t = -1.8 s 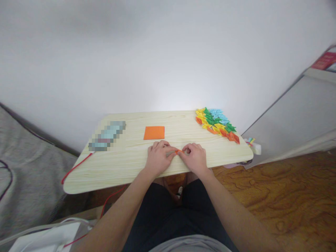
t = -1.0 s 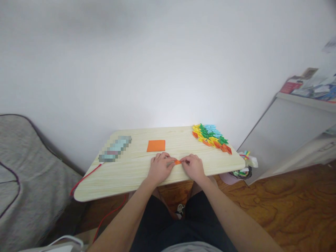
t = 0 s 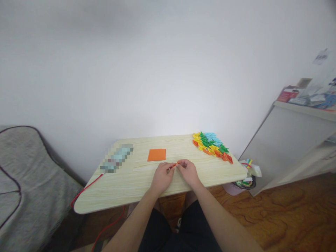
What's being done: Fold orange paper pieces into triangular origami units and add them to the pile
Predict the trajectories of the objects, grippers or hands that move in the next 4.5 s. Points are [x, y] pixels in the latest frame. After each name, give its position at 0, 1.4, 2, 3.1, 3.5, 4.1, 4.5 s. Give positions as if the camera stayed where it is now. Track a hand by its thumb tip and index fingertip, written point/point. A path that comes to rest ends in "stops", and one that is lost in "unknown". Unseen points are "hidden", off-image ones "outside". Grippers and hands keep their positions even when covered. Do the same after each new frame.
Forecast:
right hand: [176, 164]/[177, 160] [177, 167]/[178, 164] [176, 166]/[175, 167] [176, 170]/[175, 168] [176, 170]/[176, 167] [178, 167]/[177, 164] [177, 167]/[177, 164]

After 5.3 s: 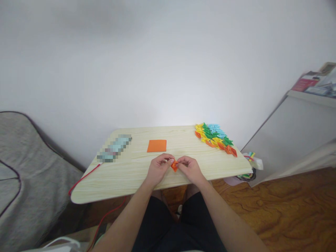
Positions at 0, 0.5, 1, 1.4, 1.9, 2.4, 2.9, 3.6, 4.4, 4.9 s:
folded orange origami unit: [174, 165] [176, 163] [176, 161] [178, 157] [179, 157] [178, 159] stops
right hand: [176, 162]/[176, 162] [177, 160]/[176, 157] [177, 160]/[177, 156] [179, 157]/[179, 154] [178, 158]/[178, 155] [177, 161]/[177, 157] [179, 159]/[179, 159] stops

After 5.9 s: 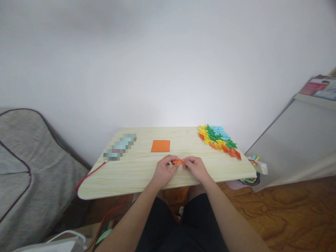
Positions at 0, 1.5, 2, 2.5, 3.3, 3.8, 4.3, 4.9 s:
folded orange origami unit: [178, 162] [180, 163] [179, 164] [179, 165] [195, 156] [225, 149] [221, 147] hidden
right hand: [182, 160]/[181, 157] [181, 165]/[179, 165] [180, 164]/[181, 165] [178, 165]/[180, 164] [196, 157]/[197, 153] [221, 150]/[222, 147] [217, 147]/[218, 143] [169, 146]/[170, 145]

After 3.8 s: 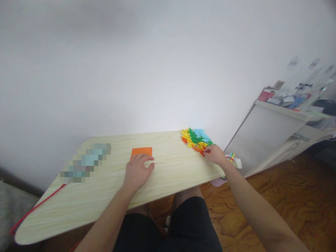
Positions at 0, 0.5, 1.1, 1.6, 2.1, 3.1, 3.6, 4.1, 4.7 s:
orange paper sheet: [142, 153] [142, 153] [144, 154] [144, 155] [144, 155] [143, 155] [143, 155] [142, 154] [162, 174]
left hand: [152, 163]/[153, 161] [145, 159]/[144, 156] [144, 158]/[143, 154] [145, 157]/[143, 155] [144, 157]/[142, 155] [148, 160]/[146, 157] [145, 158]/[143, 156] [136, 158]/[136, 159] [157, 188]/[161, 188]
right hand: [203, 153]/[204, 149] [199, 150]/[200, 146] [152, 154]/[153, 153] [145, 155]/[145, 155] [146, 154]/[146, 155] [146, 155]/[146, 155] [146, 156]/[147, 156] [152, 153]/[152, 151] [171, 182]/[168, 182]

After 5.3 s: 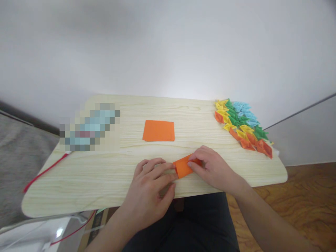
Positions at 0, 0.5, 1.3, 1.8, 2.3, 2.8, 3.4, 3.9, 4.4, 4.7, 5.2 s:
left hand: [172, 183]/[180, 179] [169, 183]/[180, 177] [169, 184]/[179, 171] [170, 185]/[180, 173] [173, 184]/[183, 173] [174, 182]/[181, 178] [173, 182]/[181, 179] [169, 176]/[180, 175] [170, 177]/[181, 175] [168, 179]/[180, 173] [167, 185]/[181, 178]
right hand: [191, 163]/[191, 166] [187, 159]/[188, 162] [187, 160]/[188, 163] [187, 161]/[188, 163] [187, 160]/[187, 159] [190, 163]/[192, 151] [200, 166]/[203, 152] [184, 172]/[195, 154] [205, 169]/[202, 157] [180, 191]/[183, 172] [181, 197]/[179, 182]

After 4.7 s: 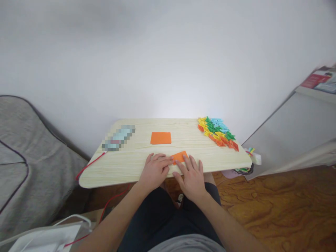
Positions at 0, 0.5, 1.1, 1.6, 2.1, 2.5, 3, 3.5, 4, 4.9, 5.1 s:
orange paper sheet: [179, 157] [179, 158] [180, 167] [180, 124] [185, 100] [179, 97] [176, 93] [178, 90] [180, 87] [180, 93] [180, 93]
left hand: [167, 165]/[175, 162] [166, 167]/[175, 163] [174, 174]/[179, 176] [174, 119]/[174, 122] [179, 96]/[179, 98] [176, 92]/[174, 95] [171, 90]/[169, 94] [174, 90]/[172, 93] [174, 96]/[174, 93] [175, 98]/[172, 101] [175, 96]/[173, 97]
right hand: [175, 172]/[176, 160] [177, 179]/[174, 166] [184, 173]/[180, 171] [183, 120]/[182, 123] [185, 91]/[185, 95] [182, 89]/[180, 88] [181, 100]/[176, 91] [179, 93]/[177, 91] [181, 90]/[180, 91] [180, 93]/[182, 92] [181, 93]/[183, 93]

